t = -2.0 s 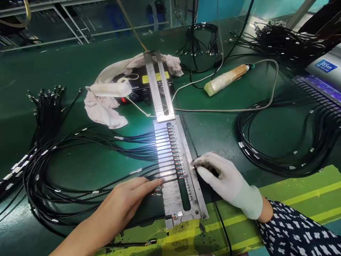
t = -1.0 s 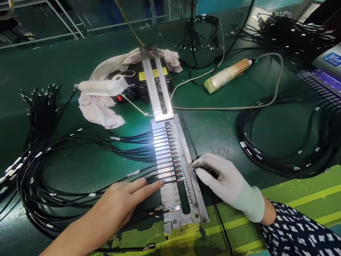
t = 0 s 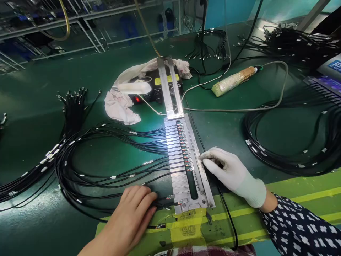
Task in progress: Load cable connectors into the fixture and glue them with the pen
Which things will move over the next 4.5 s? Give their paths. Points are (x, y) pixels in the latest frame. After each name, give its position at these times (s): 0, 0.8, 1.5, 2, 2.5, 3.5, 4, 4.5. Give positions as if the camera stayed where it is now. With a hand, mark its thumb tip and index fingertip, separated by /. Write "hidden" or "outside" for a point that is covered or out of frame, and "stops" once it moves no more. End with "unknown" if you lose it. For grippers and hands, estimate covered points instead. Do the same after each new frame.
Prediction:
black cable with metal connector: hidden hidden hidden hidden (158, 209) (180, 181) stops
black cable with metal connector: (160, 199) (169, 176) (179, 176) stops
left hand: (152, 208)/(159, 199) (160, 189)/(167, 180) (164, 183)/(177, 175) (165, 185)/(179, 175) (148, 205)/(158, 195) (167, 190)/(182, 182) (169, 192)/(185, 180) (168, 190)/(184, 179)
right hand: (206, 161)/(202, 163) (206, 161)/(201, 163) (204, 161)/(200, 162) (203, 161)/(200, 162) (209, 169)/(205, 172) stops

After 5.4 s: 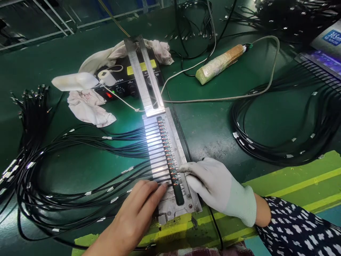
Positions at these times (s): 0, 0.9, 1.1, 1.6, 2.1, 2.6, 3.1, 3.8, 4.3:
black cable with metal connector: (146, 218) (146, 218) (146, 218) hidden hidden hidden (140, 214) (135, 213) (141, 210)
black cable with metal connector: (167, 186) (162, 187) (163, 187) (163, 187) (164, 188) (165, 187) (159, 186) stops
left hand: (149, 201)/(166, 187) (139, 196)/(154, 186) (140, 196)/(158, 183) (144, 207)/(158, 188) (146, 199)/(163, 180) (149, 205)/(167, 189) (123, 226)/(132, 223) (102, 228)/(113, 216) (128, 216)/(137, 214)
right hand: (190, 176)/(180, 171) (188, 176)/(180, 172) (188, 175)/(180, 172) (187, 176)/(180, 172) (187, 175)/(180, 173) (185, 180)/(178, 167) (181, 178)/(176, 167) stops

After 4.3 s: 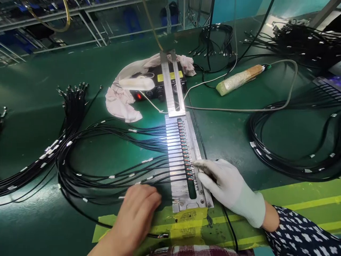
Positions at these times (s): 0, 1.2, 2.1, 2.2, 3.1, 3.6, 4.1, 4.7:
black cable with metal connector: (152, 236) (152, 236) (152, 236) (152, 236) (152, 236) (153, 239) (176, 189) (181, 188)
black cable with metal connector: (159, 200) (182, 183) (178, 185) stops
left hand: (151, 201)/(160, 200) (168, 199)/(182, 185) (151, 183)/(172, 175) (151, 184)/(171, 176) (156, 187)/(174, 175) (137, 238)/(143, 246) (153, 204)/(171, 190) (162, 202)/(181, 190)
right hand: (201, 172)/(194, 166) (203, 171)/(195, 165) (212, 175)/(203, 168) (212, 174)/(203, 167) (210, 176)/(194, 173) (211, 179)/(193, 174) (212, 178)/(195, 164) (211, 177)/(194, 162)

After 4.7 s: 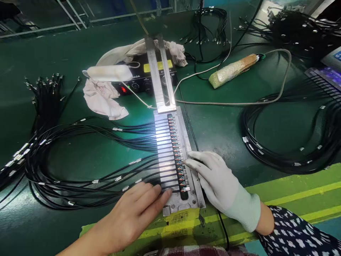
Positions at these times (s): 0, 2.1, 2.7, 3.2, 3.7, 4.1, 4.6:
glue dispensing pen: (259, 57) (263, 50) hidden (327, 155) (294, 105) (289, 113) (216, 93)
tape-wrapped pen sleeve: (233, 71) (225, 73) (216, 121) (200, 133) (190, 141) (210, 87) (231, 88)
right hand: (203, 176)/(185, 161) (237, 50)/(241, 53) unknown

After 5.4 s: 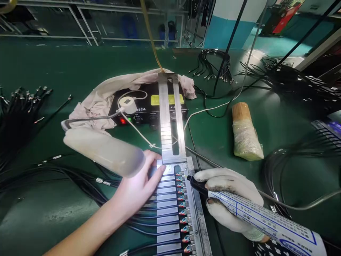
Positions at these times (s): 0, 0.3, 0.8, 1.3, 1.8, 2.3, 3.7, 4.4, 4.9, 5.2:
glue dispensing pen: (256, 216) (251, 211) (249, 208) (251, 211) (251, 211) (249, 207) (253, 210) (266, 219) (256, 218) (258, 220)
right hand: (208, 197)/(207, 191) (204, 194)/(204, 189) (203, 192)/(204, 186) (205, 195)/(205, 190) (205, 195)/(206, 189) (203, 192)/(204, 185) (206, 192)/(206, 188) (214, 199)/(216, 189) (206, 200)/(206, 193) (209, 201)/(208, 196)

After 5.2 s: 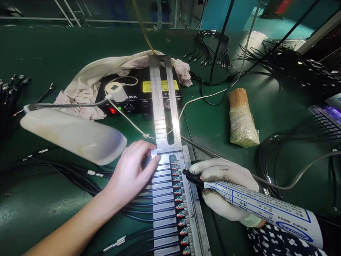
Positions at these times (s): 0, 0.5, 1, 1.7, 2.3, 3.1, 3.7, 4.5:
glue dispensing pen: (251, 203) (251, 203) (262, 210) (257, 215) (257, 215) (263, 230) (262, 229) (268, 235)
right hand: (203, 187)/(202, 183) (203, 187)/(202, 182) (208, 192)/(208, 184) (206, 197)/(204, 191) (207, 195)/(205, 190) (210, 206)/(208, 202) (210, 205)/(207, 202) (216, 215)/(214, 205)

